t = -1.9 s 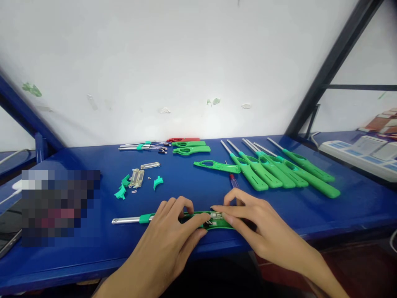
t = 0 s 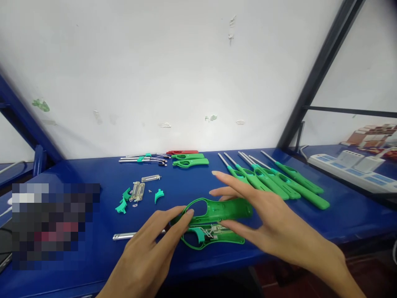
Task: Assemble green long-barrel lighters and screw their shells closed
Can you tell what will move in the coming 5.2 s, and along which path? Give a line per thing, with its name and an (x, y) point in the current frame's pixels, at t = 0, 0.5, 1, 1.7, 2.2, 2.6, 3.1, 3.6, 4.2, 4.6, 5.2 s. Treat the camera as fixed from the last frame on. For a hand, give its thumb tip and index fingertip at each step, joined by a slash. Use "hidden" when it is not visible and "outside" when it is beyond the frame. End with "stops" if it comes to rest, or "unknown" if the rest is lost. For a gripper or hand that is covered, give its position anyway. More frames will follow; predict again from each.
green lighter cover half: (214, 210) (220, 213) (214, 222) (210, 233) (210, 234) (211, 234) (211, 233) (212, 230) (213, 233) (214, 236) (216, 236)
left hand: (172, 231)/(191, 212) (170, 228)/(191, 210) (169, 221)/(185, 209) (172, 228)/(183, 226) (174, 230)/(184, 230) (167, 230)/(187, 226) (158, 242)/(184, 221) (166, 226)/(189, 212) (176, 223)/(185, 210) (173, 226)/(185, 224) (173, 234)/(192, 223)
right hand: (226, 222)/(216, 174) (239, 210)/(233, 205) (230, 233)/(220, 209) (227, 244)/(215, 224) (228, 241)/(215, 226) (228, 239)/(211, 221) (227, 239)/(212, 222) (211, 239)/(202, 226) (212, 243)/(203, 220) (215, 245)/(202, 228) (218, 242)/(208, 239)

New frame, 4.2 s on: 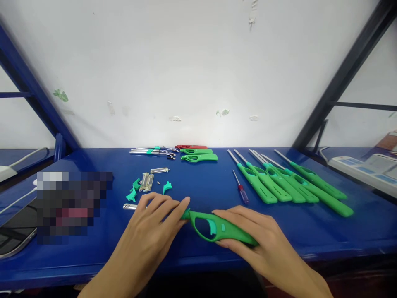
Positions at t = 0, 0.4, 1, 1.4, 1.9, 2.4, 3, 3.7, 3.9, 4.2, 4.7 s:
green long-barrel lighter body: (210, 227) (210, 231) (211, 232) (215, 239) (210, 229) (202, 223) (201, 217) (201, 221) stops
green lighter cover half: (222, 228) (223, 232) (225, 232) (226, 238) (223, 229) (218, 224) (211, 223) hidden hidden hidden hidden
small red and purple screwdriver: (240, 188) (240, 188) (240, 188) (240, 188) (240, 188) (240, 188) (240, 188) (241, 186) (240, 187) (243, 188) (246, 194)
left hand: (184, 215)/(193, 203) (181, 218)/(193, 217) (181, 226)/(200, 216) (180, 231)/(202, 222) (179, 221)/(201, 212) (190, 224)/(202, 212) (189, 221)/(201, 199) (152, 180)/(157, 182) (155, 182)/(157, 185) (156, 179)/(157, 185) (160, 179)/(159, 186)
right hand: (220, 239)/(211, 215) (223, 240)/(210, 223) (227, 238)/(215, 234) (225, 250)/(215, 232) (227, 223)/(221, 232) (224, 225)/(218, 223) (233, 202)/(237, 222) (244, 194)/(240, 188) (242, 197)/(237, 193) (245, 197)/(240, 198) (244, 198)/(239, 197)

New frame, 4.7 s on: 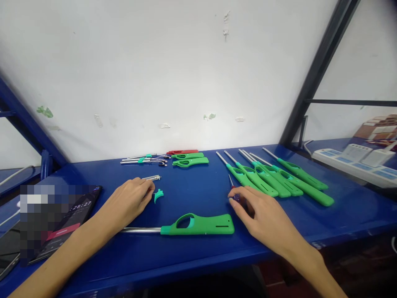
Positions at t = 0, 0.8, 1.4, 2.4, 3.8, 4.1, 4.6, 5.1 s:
green long-barrel lighter body: (192, 225) (192, 225) (192, 225) (218, 223) (179, 225) stops
small red and purple screwdriver: (235, 195) (298, 178) (257, 183) (252, 187) (240, 191) stops
tiny metal screw: hidden hidden (229, 204) (234, 211) hidden hidden hidden hidden
left hand: (152, 188)/(151, 195) (217, 198)/(228, 204) (230, 206)/(235, 208) (230, 213)/(239, 205) (225, 215)/(233, 217) stops
right hand: (233, 199)/(229, 198) (326, 148)/(302, 164) (273, 161)/(262, 176) (251, 172)/(241, 171) (237, 183)/(223, 177) (238, 184)/(225, 178) (237, 182)/(225, 177) (235, 185)/(222, 179)

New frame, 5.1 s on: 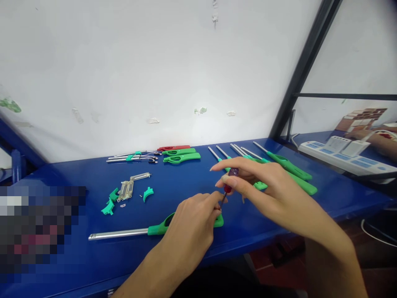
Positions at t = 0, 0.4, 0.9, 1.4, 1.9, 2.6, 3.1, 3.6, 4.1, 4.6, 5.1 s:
green long-barrel lighter body: (169, 223) (212, 218) (198, 220) stops
small red and purple screwdriver: (228, 188) (225, 191) (222, 189) (219, 192) stops
left hand: (213, 208)/(222, 212) (218, 213)/(221, 212) (191, 223)/(198, 217) (194, 224)/(198, 220) (193, 224)/(199, 218) (194, 224)/(199, 221) (194, 224)/(199, 220) (194, 223)/(200, 219) (195, 225)/(199, 220) (195, 224)/(200, 218) (195, 224)/(199, 221)
right hand: (224, 180)/(210, 175) (216, 184)/(216, 182) (214, 183)/(209, 180) (213, 186)/(207, 181) (221, 180)/(202, 169) (224, 184)/(200, 173) (221, 185)/(206, 177) (219, 185)/(206, 177) (223, 183)/(200, 175) (226, 184)/(203, 181) (223, 182)/(206, 179)

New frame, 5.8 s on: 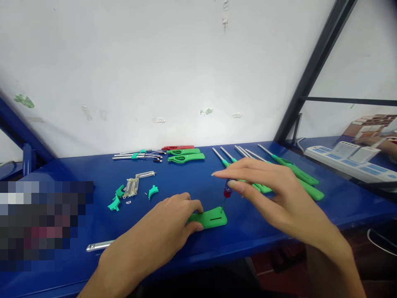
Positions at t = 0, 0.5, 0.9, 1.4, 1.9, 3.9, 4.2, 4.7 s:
green long-barrel lighter body: (202, 219) (202, 219) (202, 219) (203, 219) (204, 220) (241, 174) (225, 169) (225, 169)
small red and purple screwdriver: (228, 192) (229, 193) (228, 195) (227, 192) (230, 191) (352, 176) (300, 170) (233, 183)
green lighter base shell half: (187, 159) (187, 159) (187, 159) (187, 159) (187, 159) (187, 159) (201, 156) (194, 156)
green lighter cover half: (188, 156) (188, 156) (188, 156) (188, 156) (188, 156) (188, 156) (202, 153) (195, 154)
left hand: (200, 223)/(203, 222) (201, 223)/(202, 222) (200, 224)/(204, 222) (200, 223)/(203, 222) (198, 222)/(202, 220) (217, 174)/(220, 166) (193, 164)/(194, 155) (187, 164)/(187, 156)
right hand: (230, 182)/(214, 181) (231, 185)/(214, 182) (220, 186)/(223, 186) (220, 187)/(216, 179) (224, 180)/(225, 180) (352, 163)/(347, 155) (268, 171)/(263, 170) (224, 190)/(215, 189)

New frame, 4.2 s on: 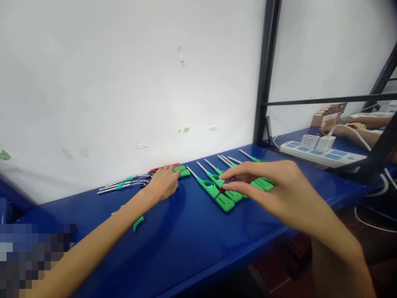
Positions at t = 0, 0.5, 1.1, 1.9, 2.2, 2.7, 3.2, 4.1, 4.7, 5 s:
small red and purple screwdriver: (223, 189) (200, 202) (200, 205) (205, 203) stops
green lighter base shell half: (181, 175) (177, 175) (174, 183) (185, 229) (171, 250) (174, 242) (174, 242) (191, 249) (189, 257) (189, 256)
green lighter cover half: (182, 172) (179, 173) (175, 180) (185, 240) (179, 237) (189, 191) (185, 191) stops
metal lighter barrel with wires: (122, 186) (122, 186) (122, 186) (122, 186) (122, 186) (122, 186) (128, 185) (134, 221) (144, 275) (144, 275)
left hand: (180, 183)/(179, 174) (174, 184)/(173, 175) (174, 187)/(173, 179) (172, 250)/(179, 239) (174, 250)/(181, 232) (124, 199)/(128, 198) (131, 189)/(132, 181) unknown
right hand: (225, 185)/(221, 184) (204, 206)/(195, 207) (203, 211)/(198, 211) (211, 250)/(186, 219) (201, 242)/(180, 229) (199, 200)/(197, 184) (193, 204)/(189, 201) (200, 250)/(191, 223) (200, 254)/(192, 233) (200, 254)/(192, 237)

